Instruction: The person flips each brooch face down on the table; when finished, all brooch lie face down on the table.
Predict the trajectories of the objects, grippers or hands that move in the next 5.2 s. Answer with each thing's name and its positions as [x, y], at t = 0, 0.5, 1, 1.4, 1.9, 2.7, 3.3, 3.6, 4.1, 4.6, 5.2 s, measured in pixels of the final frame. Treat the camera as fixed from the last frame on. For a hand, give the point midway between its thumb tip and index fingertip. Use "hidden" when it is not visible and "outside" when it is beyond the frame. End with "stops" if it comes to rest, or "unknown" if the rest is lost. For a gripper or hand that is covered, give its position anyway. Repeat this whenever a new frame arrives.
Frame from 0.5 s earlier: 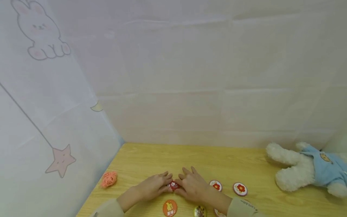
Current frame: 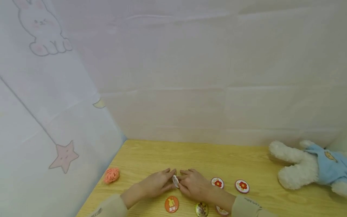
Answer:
left hand: [172, 177] [170, 178] [171, 179] [171, 180] [188, 182] [201, 185] [200, 186] [201, 186] [201, 185] [197, 184] [192, 183]
right hand: [172, 183] [170, 182] [173, 181] [174, 182] [199, 179] [208, 185] [215, 184] [212, 185] [210, 184] [210, 184] [202, 184]

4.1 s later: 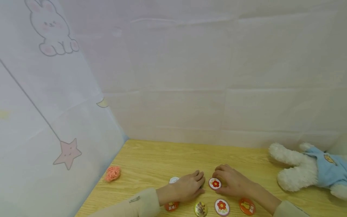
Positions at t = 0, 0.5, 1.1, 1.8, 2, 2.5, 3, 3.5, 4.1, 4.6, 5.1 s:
small blue cartoon brooch: hidden hidden [196, 183] [197, 183] [197, 183] [197, 181] [197, 175] [196, 173] [195, 172] [196, 176] [195, 179]
left hand: [200, 185] [197, 184] [191, 183] [192, 182] [191, 182] [190, 180] [191, 183] [193, 174] [192, 173] [192, 178] [191, 186]
right hand: [209, 184] [210, 184] [202, 184] [194, 185] [194, 184] [192, 182] [194, 175] [193, 171] [191, 170] [190, 176] [190, 181]

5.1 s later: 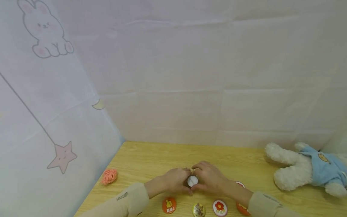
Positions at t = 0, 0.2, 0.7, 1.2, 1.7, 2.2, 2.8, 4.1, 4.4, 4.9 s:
white brooch with red flower: [214, 184] [214, 184] [214, 184] [214, 184] [214, 184] [215, 185] [214, 183] [213, 170] [214, 173] [216, 172]
left hand: [188, 187] [187, 188] [187, 182] [201, 178] [211, 183] [212, 185] [208, 187] [209, 168] stops
right hand: [188, 183] [188, 183] [187, 183] [206, 175] [214, 182] [214, 184] [210, 183] [209, 174] stops

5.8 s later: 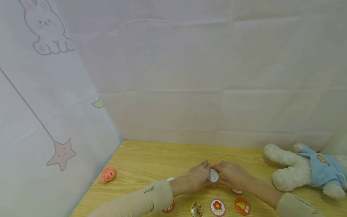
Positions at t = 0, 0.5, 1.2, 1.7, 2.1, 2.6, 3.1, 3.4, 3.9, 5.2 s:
white brooch with red flower: [213, 175] [214, 181] [215, 184] hidden hidden hidden hidden hidden [215, 187] [215, 187]
white brooch with red flower: [237, 190] [237, 190] [237, 190] [237, 190] [237, 190] [236, 185] [236, 185] [236, 183] [236, 179] [235, 173]
left hand: [208, 174] [207, 187] [209, 186] [222, 176] [228, 181] [229, 190] [228, 190] [228, 188] [229, 185] [230, 177]
right hand: [209, 175] [209, 183] [210, 183] [224, 176] [231, 182] [231, 185] [231, 186] [230, 184] [229, 183] [231, 173]

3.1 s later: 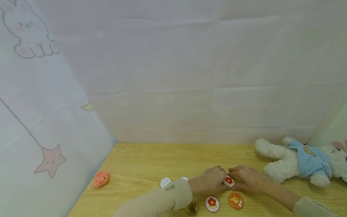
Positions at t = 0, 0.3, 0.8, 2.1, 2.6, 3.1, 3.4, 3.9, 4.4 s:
white brooch with red flower: [229, 181] [229, 179] [229, 175] [228, 169] [227, 171] [229, 175] [232, 177] [233, 179] hidden
left hand: [222, 187] [222, 184] [223, 181] [224, 173] [221, 176] [224, 180] [213, 172] [178, 183] [161, 201]
right hand: [225, 182] [223, 180] [223, 179] [224, 169] [222, 173] [225, 178] [228, 179] [228, 181] [201, 182]

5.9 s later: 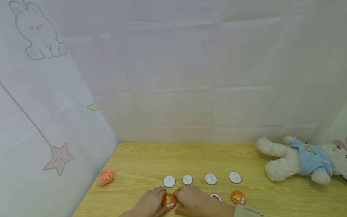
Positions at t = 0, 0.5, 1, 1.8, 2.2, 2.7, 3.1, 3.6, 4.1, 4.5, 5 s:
left hand: [164, 200] [168, 203] [166, 198] [167, 192] [167, 192] [166, 194] [168, 198] [167, 201] [165, 207] stops
right hand: [173, 206] [170, 207] [168, 203] [164, 199] [165, 199] [164, 198] [164, 200] [165, 205] [166, 209] stops

